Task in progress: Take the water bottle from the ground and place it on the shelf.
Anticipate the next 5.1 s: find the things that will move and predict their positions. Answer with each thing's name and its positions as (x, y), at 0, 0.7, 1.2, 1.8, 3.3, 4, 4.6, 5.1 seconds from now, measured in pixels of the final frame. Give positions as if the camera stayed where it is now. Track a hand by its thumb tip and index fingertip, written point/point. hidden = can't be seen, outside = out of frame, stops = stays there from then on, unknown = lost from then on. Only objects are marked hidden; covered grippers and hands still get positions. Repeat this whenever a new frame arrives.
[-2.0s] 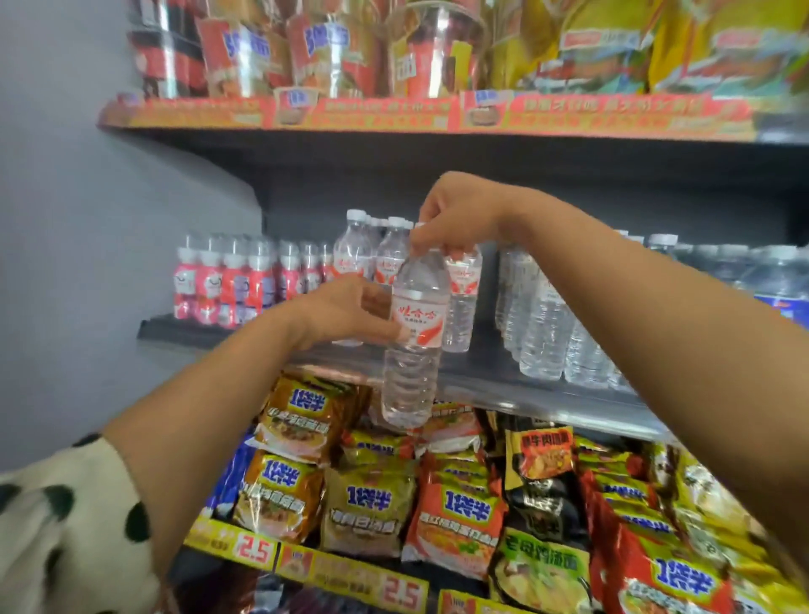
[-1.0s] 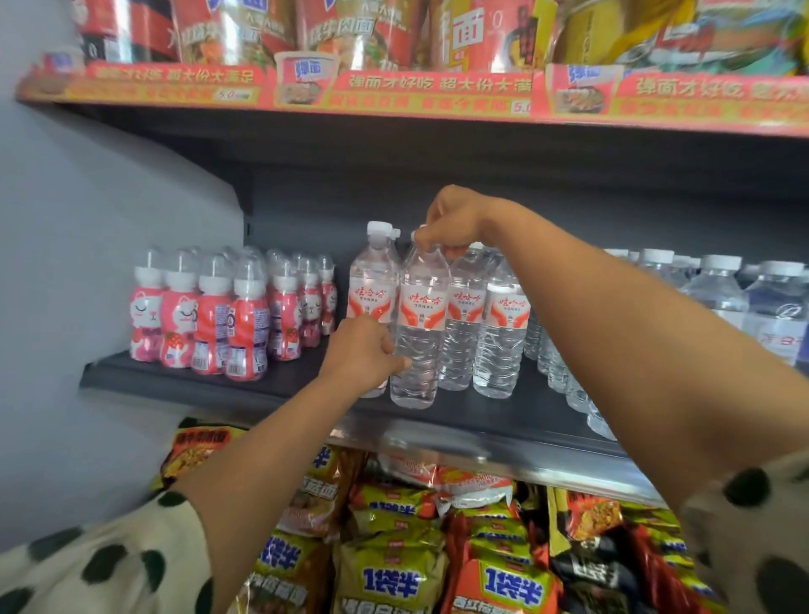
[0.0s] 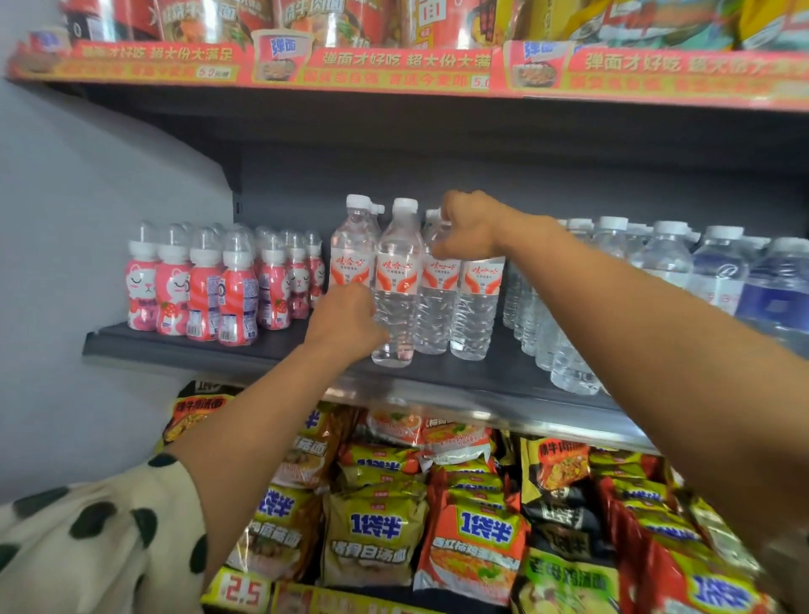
clear water bottle with red and white label: hidden outside outside outside outside (509, 332) (450, 288) (452, 294)
left hand: (374, 332)/(372, 324) outside/(495, 609) outside outside outside (502, 362)/(497, 332) (440, 310)/(421, 294) (439, 334)/(421, 324)
right hand: (432, 251)/(445, 220) outside/(557, 583) outside outside outside (508, 285)/(520, 244) (450, 252)/(456, 232) (447, 236)/(455, 221)

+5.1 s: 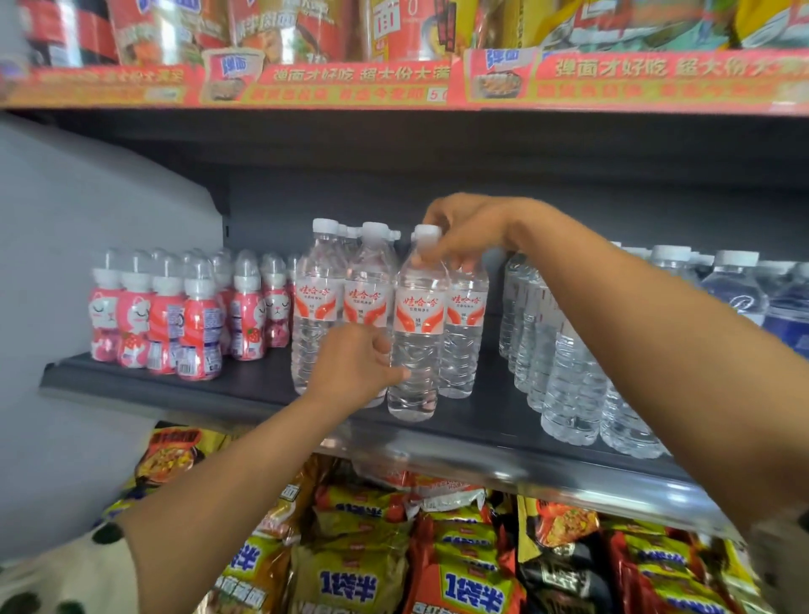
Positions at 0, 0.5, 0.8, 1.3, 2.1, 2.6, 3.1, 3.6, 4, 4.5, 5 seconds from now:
clear water bottle with red and white label: outside outside outside outside outside outside outside outside outside (532, 556) (496, 297)
left hand: (408, 371)/(388, 360) (409, 369)/(389, 368) (409, 370)/(384, 372) (386, 485)/(368, 458) outside outside outside outside outside (562, 400)/(543, 368) (518, 193)/(517, 183)
right hand: (414, 263)/(427, 246) (424, 252)/(431, 242) (421, 252)/(433, 243) (443, 445)/(440, 406) outside outside outside outside outside outside/(503, 539) (491, 328)/(487, 302)

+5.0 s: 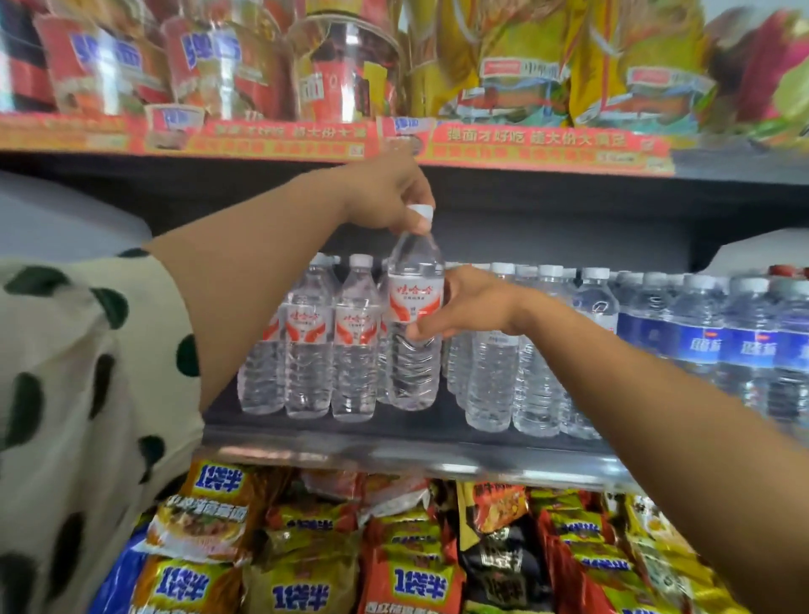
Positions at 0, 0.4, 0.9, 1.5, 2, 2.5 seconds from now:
clear water bottle with red and white label: (415, 311) (411, 336) (403, 342) stops
left hand: (426, 227)/(426, 219) (421, 270)/(414, 268) (412, 277)/(413, 268) (397, 273)/(406, 261) (399, 272)/(403, 259) (384, 288)/(393, 270)
right hand: (411, 337)/(407, 316) (409, 358)/(403, 338) (400, 359)/(394, 343) (399, 362)/(396, 347) (399, 364)/(396, 345) (404, 373)/(418, 345)

